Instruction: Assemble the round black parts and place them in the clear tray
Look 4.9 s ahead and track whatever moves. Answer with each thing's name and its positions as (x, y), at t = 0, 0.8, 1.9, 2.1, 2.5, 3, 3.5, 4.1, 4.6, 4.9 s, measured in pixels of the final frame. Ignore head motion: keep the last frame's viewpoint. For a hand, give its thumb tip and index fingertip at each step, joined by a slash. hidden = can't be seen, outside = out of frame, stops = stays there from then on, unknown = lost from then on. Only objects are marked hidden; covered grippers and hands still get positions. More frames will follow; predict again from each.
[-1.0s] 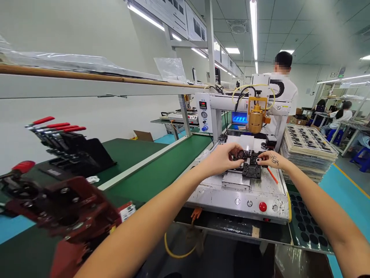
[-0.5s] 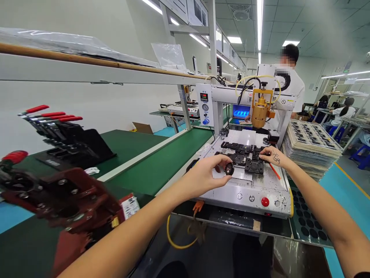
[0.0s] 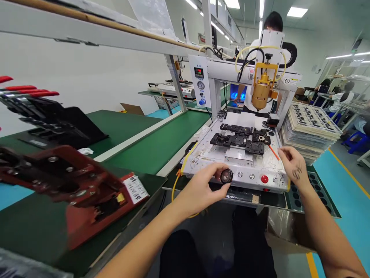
round black watch case: (226, 176) (234, 210) (236, 199) (233, 201) (230, 207) (231, 216) (231, 219) (231, 220) stops
small black cover disc: hidden hidden hidden hidden (248, 204) (248, 211) (247, 217) (243, 218) (247, 216) (234, 221)
left hand: (227, 184)/(230, 171) (234, 219)/(238, 208) (236, 206)/(239, 198) (233, 207)/(236, 197) (234, 216)/(231, 201) (234, 222)/(234, 204) (228, 216)/(235, 207) (227, 218)/(234, 208) stops
right hand: (277, 152)/(277, 153) (244, 202)/(239, 201) (250, 214)/(245, 213) (249, 207)/(244, 207) (250, 202)/(248, 200) (249, 207)/(252, 209) (248, 212)/(253, 220) (245, 212)/(250, 222) (249, 211)/(252, 220) (239, 216)/(244, 225)

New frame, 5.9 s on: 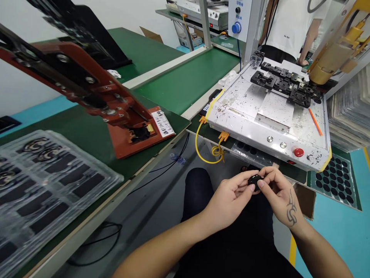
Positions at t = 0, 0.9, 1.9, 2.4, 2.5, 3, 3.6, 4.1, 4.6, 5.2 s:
round black watch case: (255, 182) (251, 174) (250, 177) outside outside outside outside hidden hidden hidden
round black watch case: (306, 90) (306, 90) (306, 90) (306, 90) (306, 90) (306, 90) (306, 90) (306, 90) (306, 90) (309, 97)
round black watch case: hidden hidden hidden hidden hidden outside (68, 131) (251, 151) (331, 133) outside
small black cover disc: (255, 181) (251, 173) (250, 175) outside outside outside outside hidden hidden hidden
left hand: (256, 186)/(261, 172) (252, 181)/(252, 177) (248, 182)/(248, 183) outside outside outside (83, 134)/(78, 134) (239, 148)/(252, 152) (297, 114)/(303, 105) (310, 105)/(304, 101)
right hand: (260, 179)/(264, 188) (254, 176)/(253, 172) (250, 179)/(251, 179) (244, 178)/(242, 170) (244, 177)/(242, 171) (238, 179)/(236, 172) (254, 178)/(249, 175) (247, 163)/(247, 141) (318, 138)/(320, 131) outside/(366, 128)

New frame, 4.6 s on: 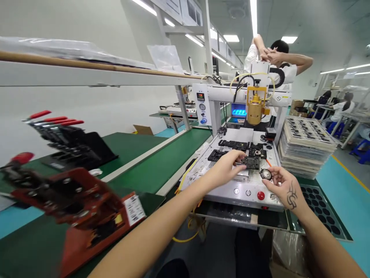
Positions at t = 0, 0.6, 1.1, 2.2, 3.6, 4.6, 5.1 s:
round black watch case: (258, 153) (259, 147) (249, 136) (223, 178) (232, 237) (232, 238) (221, 230)
round black watch case: (266, 175) (294, 161) (260, 150) (261, 151) (254, 144) stops
left hand: (245, 167)/(248, 159) (262, 152)/(259, 150) (254, 144)/(253, 138) (221, 188)/(225, 172) (236, 252)/(234, 235) (238, 253)/(233, 238) (224, 239)/(224, 224)
right hand: (261, 180)/(265, 173) (291, 165)/(294, 161) (257, 154)/(260, 151) (259, 149)/(261, 149) (276, 195)/(279, 193) (275, 194)/(279, 193) (257, 224)/(251, 221)

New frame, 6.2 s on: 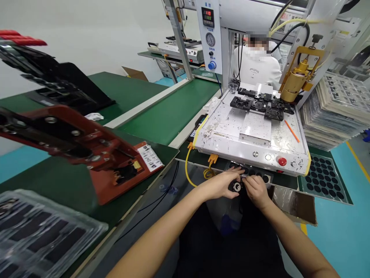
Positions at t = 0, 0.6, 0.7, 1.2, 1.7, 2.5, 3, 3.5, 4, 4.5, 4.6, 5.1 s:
round black watch case: (236, 186) (244, 175) (244, 176) (244, 185) (246, 194) (247, 197) (249, 199) (249, 199) (248, 197) (245, 195) stops
small black cover disc: hidden (267, 183) (270, 182) (265, 185) (265, 193) (255, 195) (249, 198) (249, 197) (248, 196) (245, 193) stops
left hand: (236, 196)/(240, 187) (246, 181)/(245, 174) (247, 181)/(245, 174) (251, 194)/(244, 179) (244, 192)/(248, 184) (244, 195)/(249, 186) (246, 197)/(251, 186) (249, 202)/(253, 188) (246, 204)/(247, 180) (246, 200)/(247, 195) (246, 200)/(248, 195) (247, 202)/(247, 199)
right hand: (245, 183)/(239, 182) (269, 185)/(267, 184) (272, 182)/(270, 180) (266, 184)/(267, 185) (267, 189)/(269, 196) (258, 193)/(262, 200) (253, 197)/(257, 203) (253, 196)/(258, 204) (250, 199)/(247, 197) (248, 195)/(248, 194) (248, 196)/(248, 195) (248, 197)/(250, 197)

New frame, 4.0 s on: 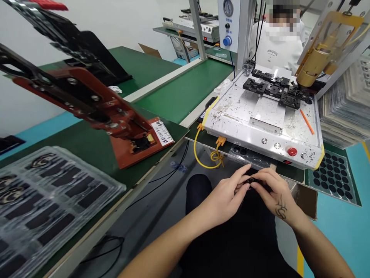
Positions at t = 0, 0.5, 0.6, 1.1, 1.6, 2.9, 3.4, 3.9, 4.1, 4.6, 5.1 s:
round black watch case: (252, 181) (249, 178) (250, 178) (250, 179) (248, 179) outside outside hidden hidden hidden hidden
round black watch case: (295, 93) (295, 93) (295, 93) (295, 93) (295, 93) (295, 93) (295, 93) (295, 93) (295, 93) (295, 93) (301, 99)
round black watch case: hidden hidden hidden hidden hidden outside (52, 136) (268, 166) (284, 159) outside outside
small black cover disc: (252, 180) (249, 177) (250, 178) (250, 178) (248, 178) outside outside hidden hidden hidden hidden
left hand: (250, 187)/(253, 165) (250, 183)/(251, 179) (250, 183)/(252, 179) (251, 185)/(251, 183) (248, 184)/(248, 182) outside (50, 141)/(43, 130) (244, 161)/(256, 159) (260, 158)/(269, 159) (297, 104)/(296, 93) (302, 104)/(296, 101)

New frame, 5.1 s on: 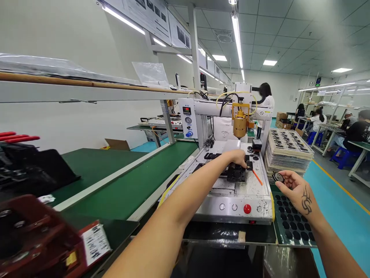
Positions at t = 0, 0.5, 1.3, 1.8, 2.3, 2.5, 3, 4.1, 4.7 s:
round black watch case: (246, 161) (233, 151) (200, 187) (198, 244) (198, 260) (196, 258) (192, 259) (196, 253) (196, 262)
round black watch case: (279, 178) (246, 163) (240, 163) (231, 164) stops
small black cover disc: hidden hidden hidden hidden hidden hidden hidden (229, 241) (228, 259)
left hand: (250, 162)/(246, 161) (239, 157)/(238, 151) (207, 194)/(210, 181) (200, 255)/(204, 239) (203, 273)/(208, 255) (201, 275)/(207, 256) (195, 274)/(202, 257) (207, 264)/(204, 247) (201, 263)/(211, 251)
right hand: (276, 182)/(278, 175) (245, 167)/(247, 163) (243, 163)/(245, 163) (262, 210)/(268, 208) (216, 239)/(206, 236) (210, 243)/(206, 240) (210, 254)/(203, 254) (229, 239)/(229, 237) (229, 251)/(234, 259)

